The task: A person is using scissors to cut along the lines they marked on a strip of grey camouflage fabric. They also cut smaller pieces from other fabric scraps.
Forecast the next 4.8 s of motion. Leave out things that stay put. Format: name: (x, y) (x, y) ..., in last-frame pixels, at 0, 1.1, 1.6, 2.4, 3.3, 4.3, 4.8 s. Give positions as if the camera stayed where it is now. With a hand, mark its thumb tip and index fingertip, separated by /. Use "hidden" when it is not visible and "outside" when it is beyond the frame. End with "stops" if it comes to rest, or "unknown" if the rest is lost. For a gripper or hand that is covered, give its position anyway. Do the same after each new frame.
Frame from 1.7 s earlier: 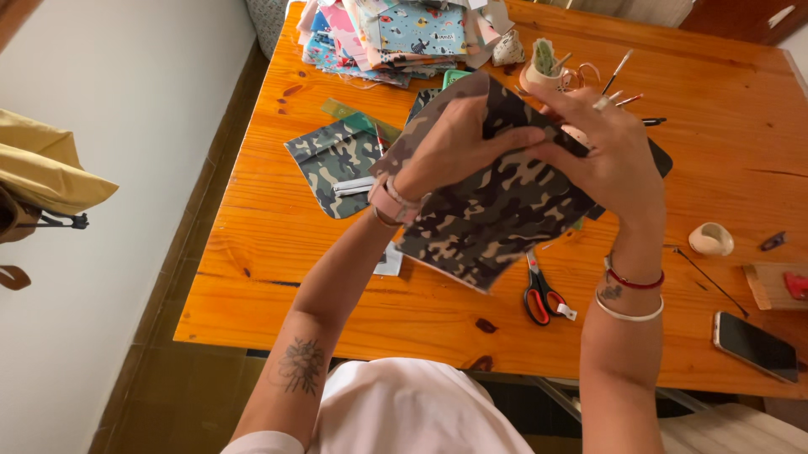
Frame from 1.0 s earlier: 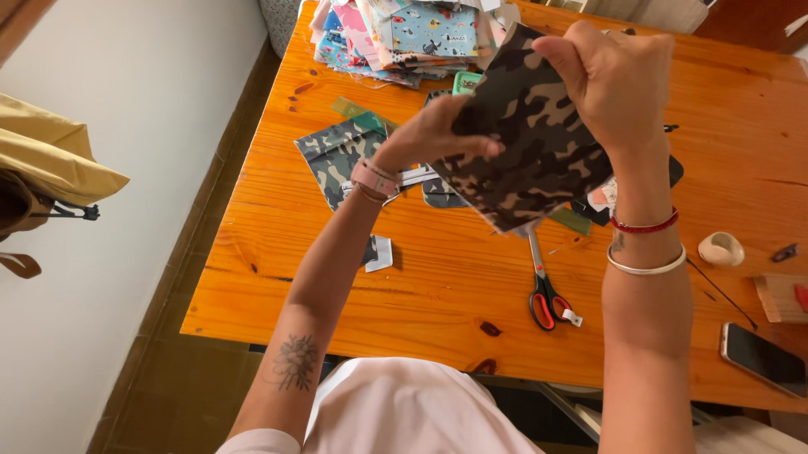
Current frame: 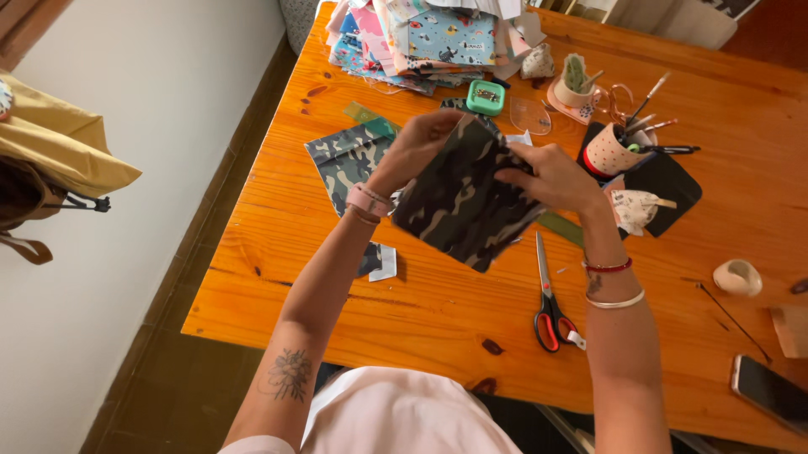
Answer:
large camouflage fabric piece: (467, 193) (525, 45) hidden hidden hidden hidden hidden
camouflage fabric strip with pale backing: (519, 140) (519, 140) (519, 140) (519, 140) (432, 199) (400, 255) (421, 255)
small dark and white fabric scrap: (377, 261) (377, 261) (377, 261) (469, 259) (478, 255) stops
left hand: (472, 133)/(479, 117) (452, 252)/(449, 236) (484, 294)/(492, 258) (479, 261)/(467, 212) (455, 190)/(459, 188) (419, 253)/(401, 236) (410, 270)/(419, 261)
right hand: (495, 177)/(498, 162) (474, 220)/(487, 208) (511, 249)/(523, 233) (533, 236)/(547, 220) (462, 225)/(462, 215) (409, 232)/(421, 217) (433, 275)/(447, 236)

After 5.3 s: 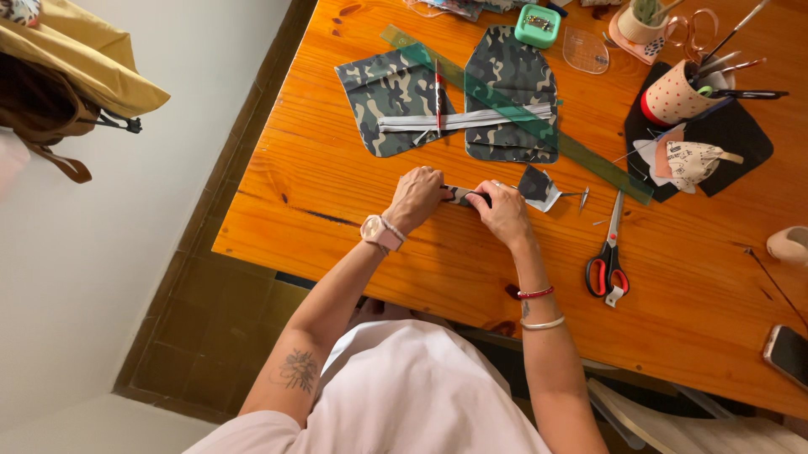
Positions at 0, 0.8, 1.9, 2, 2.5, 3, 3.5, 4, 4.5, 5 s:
left hand: (452, 196)/(438, 190) (432, 190)/(416, 182) (436, 222)/(448, 200) (424, 220)/(437, 197) (443, 211)/(442, 168) (456, 194)/(453, 196) (455, 194)/(445, 191) (456, 194)/(438, 188) (428, 187)/(409, 177) (435, 196)/(445, 200)
right hand: (466, 195)/(475, 197) (466, 194)/(476, 199) (470, 221)/(471, 206) (475, 221)/(478, 205) (472, 214)/(491, 182) (471, 205)/(474, 204) (472, 203)/(478, 205) (474, 201)/(484, 206) (481, 208)/(492, 207) (486, 207)/(463, 198)

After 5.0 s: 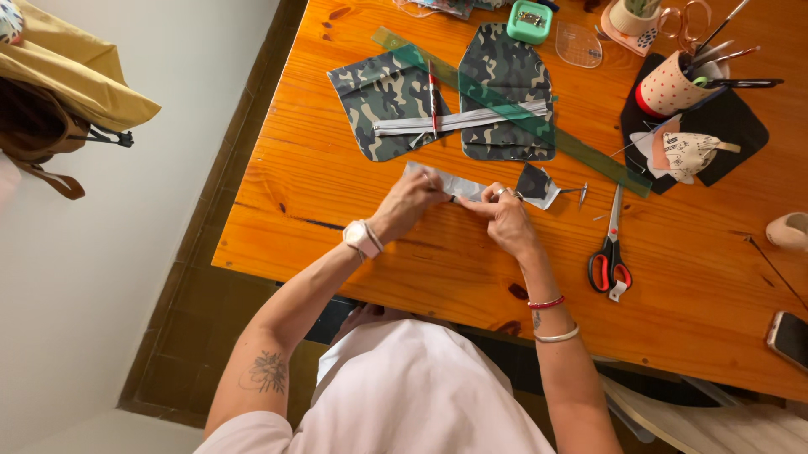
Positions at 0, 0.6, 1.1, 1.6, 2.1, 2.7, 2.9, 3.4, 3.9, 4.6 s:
left hand: (433, 201)/(442, 204) (449, 197)/(448, 195) (456, 202)/(458, 184) (448, 196)/(451, 193) (447, 196)/(451, 193) (424, 220)/(434, 184) (443, 224)/(438, 181) (457, 211)/(476, 200) (459, 231)/(476, 196) (450, 210)/(469, 183)
right hand: (485, 209)/(461, 201) (454, 201)/(460, 176) (458, 193)/(463, 187) (467, 192)/(462, 198) (466, 207)/(454, 190) (462, 244)/(480, 201) (467, 242)/(483, 202) (471, 234)/(481, 210) (463, 236)/(463, 214) (478, 209)/(461, 204)

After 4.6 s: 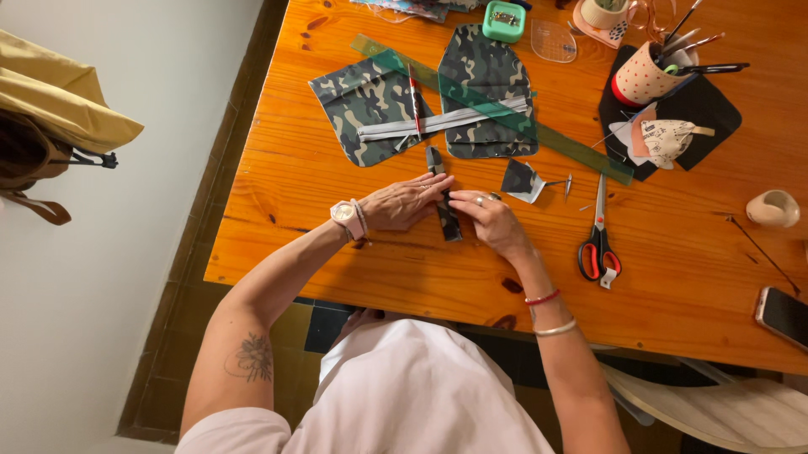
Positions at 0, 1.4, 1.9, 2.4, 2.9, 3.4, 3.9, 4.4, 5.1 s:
camouflage fabric strip with pale backing: (443, 197) (439, 176) (434, 165) (440, 155) (448, 129) (443, 99) (452, 100) (448, 106) (448, 112)
left hand: (437, 209)/(454, 181) (438, 172)/(427, 179) (434, 161)/(418, 154) (440, 145)/(432, 138) (445, 111)/(447, 100) (421, 90)/(425, 84) (440, 92)/(446, 81) (444, 95)/(448, 96) (456, 126)/(454, 134)
right hand: (464, 206)/(448, 203) (446, 173)/(450, 179) (437, 163)/(448, 169) (445, 152)/(449, 148) (449, 122)/(458, 105) (467, 99)/(463, 85) (469, 99)/(468, 89) (460, 96)/(458, 90) (458, 97)/(458, 80)

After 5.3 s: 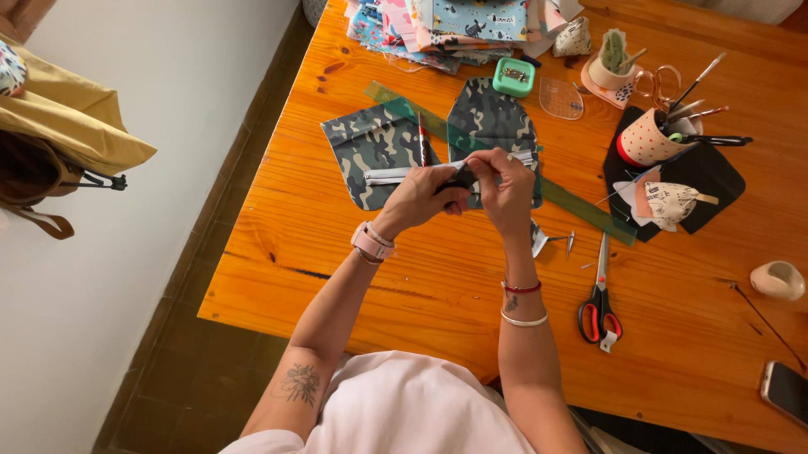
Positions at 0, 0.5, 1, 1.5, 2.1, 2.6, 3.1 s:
camouflage fabric strip with pale backing: (461, 177) (460, 185) (455, 142) (449, 132) (452, 121) (475, 137) (471, 139)
left hand: (467, 192)/(464, 201) (464, 203)/(457, 219) (447, 139)/(447, 135) (439, 128)/(442, 125) (448, 123)/(451, 123) (464, 141)/(469, 134) (461, 144)/(466, 137)
right hand: (469, 159)/(466, 160) (475, 164)/(469, 175) (476, 127)/(467, 136) (512, 73)/(514, 77) (466, 116)/(467, 117) (472, 146)/(475, 153) (462, 142)/(468, 159)

